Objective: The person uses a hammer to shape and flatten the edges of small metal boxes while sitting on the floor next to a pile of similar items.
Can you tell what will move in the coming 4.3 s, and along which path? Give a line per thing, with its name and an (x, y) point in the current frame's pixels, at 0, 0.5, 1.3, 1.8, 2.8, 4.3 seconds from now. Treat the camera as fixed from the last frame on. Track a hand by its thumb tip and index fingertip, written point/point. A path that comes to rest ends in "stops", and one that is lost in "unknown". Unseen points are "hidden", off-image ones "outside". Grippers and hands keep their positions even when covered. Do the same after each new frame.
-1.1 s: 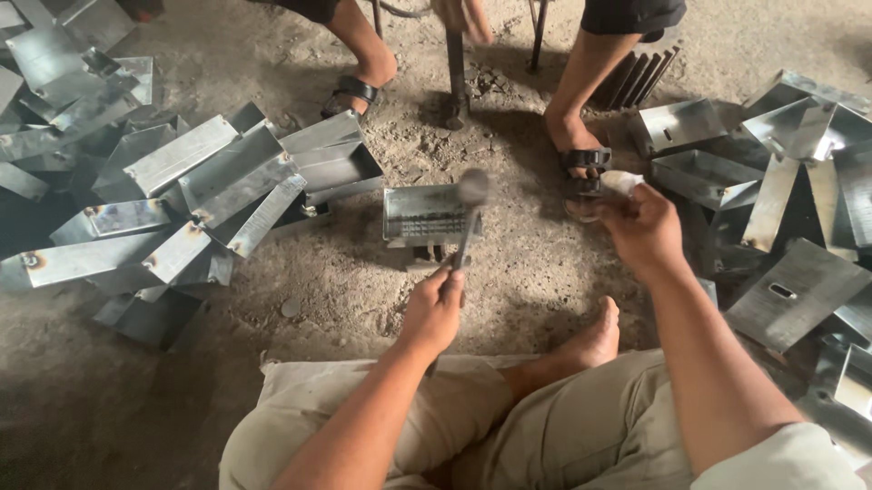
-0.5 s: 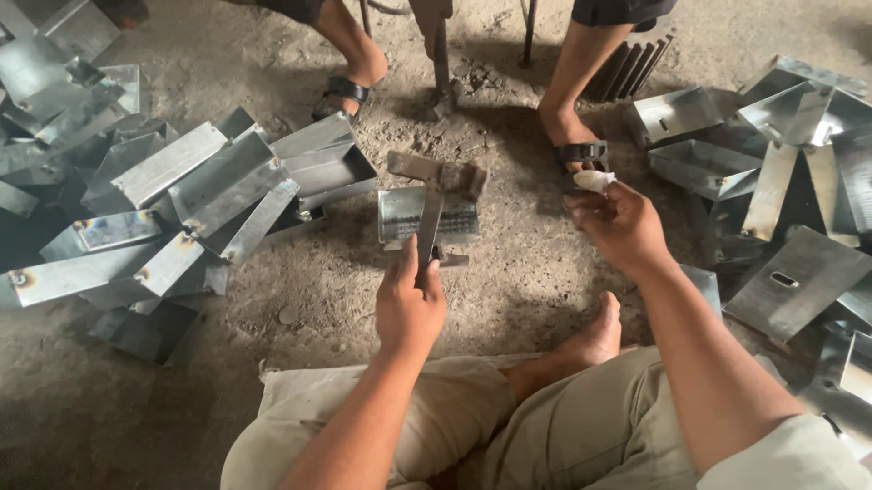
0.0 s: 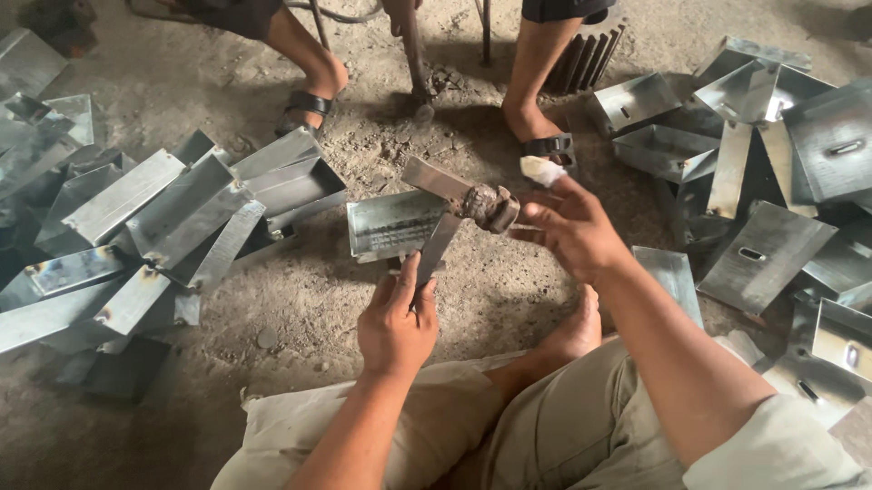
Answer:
welded metal hammer: (443, 234) (453, 241) (446, 250) (442, 307) (464, 267) (463, 238)
left hand: (428, 283)/(414, 250) (434, 291)/(424, 257) (441, 291)/(423, 275) (427, 287)/(423, 275) (478, 308)/(478, 316) (478, 250)/(476, 268)
right hand: (533, 207)/(527, 174) (510, 227)/(520, 172) (513, 239)/(520, 172) (520, 296)/(502, 255) (526, 234)/(521, 168) (569, 204)/(571, 177)

